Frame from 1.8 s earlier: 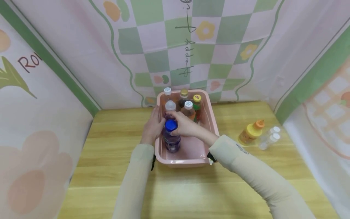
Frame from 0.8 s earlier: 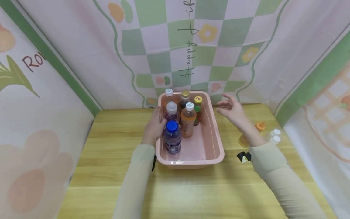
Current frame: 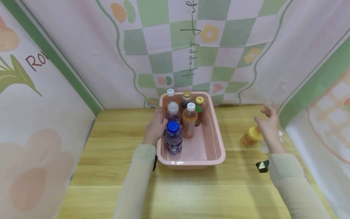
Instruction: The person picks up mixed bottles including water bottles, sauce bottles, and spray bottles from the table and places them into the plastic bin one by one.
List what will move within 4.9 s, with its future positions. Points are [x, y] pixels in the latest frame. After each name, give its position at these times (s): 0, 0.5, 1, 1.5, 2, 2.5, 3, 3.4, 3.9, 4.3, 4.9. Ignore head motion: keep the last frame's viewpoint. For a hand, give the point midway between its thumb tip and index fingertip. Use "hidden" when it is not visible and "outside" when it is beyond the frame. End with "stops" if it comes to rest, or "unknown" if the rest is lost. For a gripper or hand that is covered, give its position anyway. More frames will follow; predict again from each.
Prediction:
yellow sauce bottle with orange cap: [252, 136] [252, 136] [251, 136] [251, 136] [251, 136] [250, 136] [247, 136] [241, 135] [238, 126] [235, 119] [225, 114]
right hand: [267, 110] [270, 119] [267, 123] [267, 125] [267, 125] [267, 125] [262, 125] [256, 124] [253, 113] [252, 103] [241, 96]

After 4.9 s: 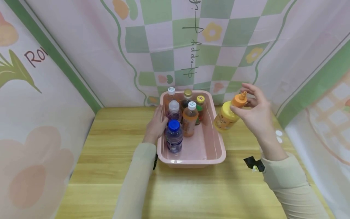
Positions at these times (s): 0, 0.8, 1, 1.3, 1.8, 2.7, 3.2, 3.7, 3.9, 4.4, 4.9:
yellow sauce bottle with orange cap: [228, 114] [206, 124] [202, 127] [197, 131] [194, 136] [189, 139] stops
right hand: [243, 96] [214, 109] [209, 113] [205, 119] [201, 124] [197, 128] [196, 129] [195, 129] [197, 127] [214, 110] [249, 98]

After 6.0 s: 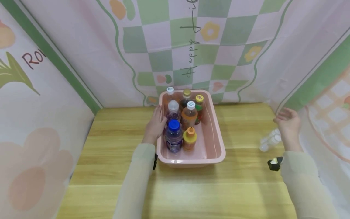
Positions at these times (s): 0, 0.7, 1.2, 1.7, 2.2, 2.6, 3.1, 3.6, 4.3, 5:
small clear bottle with white cap: [270, 136] [270, 136] [270, 136] [269, 136] [272, 129] [269, 117] [258, 108] [238, 108] [216, 112] [204, 121]
right hand: [286, 113] [287, 124] [286, 128] [285, 128] [289, 118] [286, 104] [274, 93] [250, 92] [224, 98] [210, 110]

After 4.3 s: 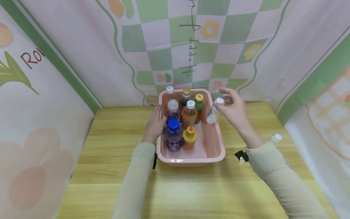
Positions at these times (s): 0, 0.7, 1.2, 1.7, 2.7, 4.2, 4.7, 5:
small clear bottle with white cap: [215, 111] [204, 120] [202, 123] [200, 124] [199, 128] stops
right hand: [224, 97] [210, 109] [208, 112] [207, 114] [206, 115] [209, 111] [228, 101] [246, 98]

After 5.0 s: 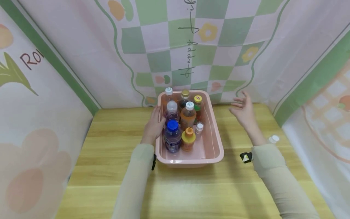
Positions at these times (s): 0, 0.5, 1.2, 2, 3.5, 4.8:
small clear bottle with white cap: [273, 140] [273, 140] [273, 140] [267, 143] [257, 128] [229, 118]
right hand: [244, 99] [273, 104] [289, 124] [287, 132] [278, 119] [246, 105]

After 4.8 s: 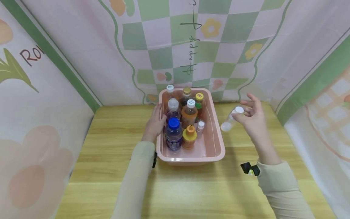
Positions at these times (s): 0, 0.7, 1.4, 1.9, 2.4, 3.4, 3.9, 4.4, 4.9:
small clear bottle with white cap: [232, 119] [216, 120] [206, 128] [203, 132] [201, 134] [200, 137] stops
right hand: [249, 103] [226, 104] [215, 115] [210, 120] [207, 124] stops

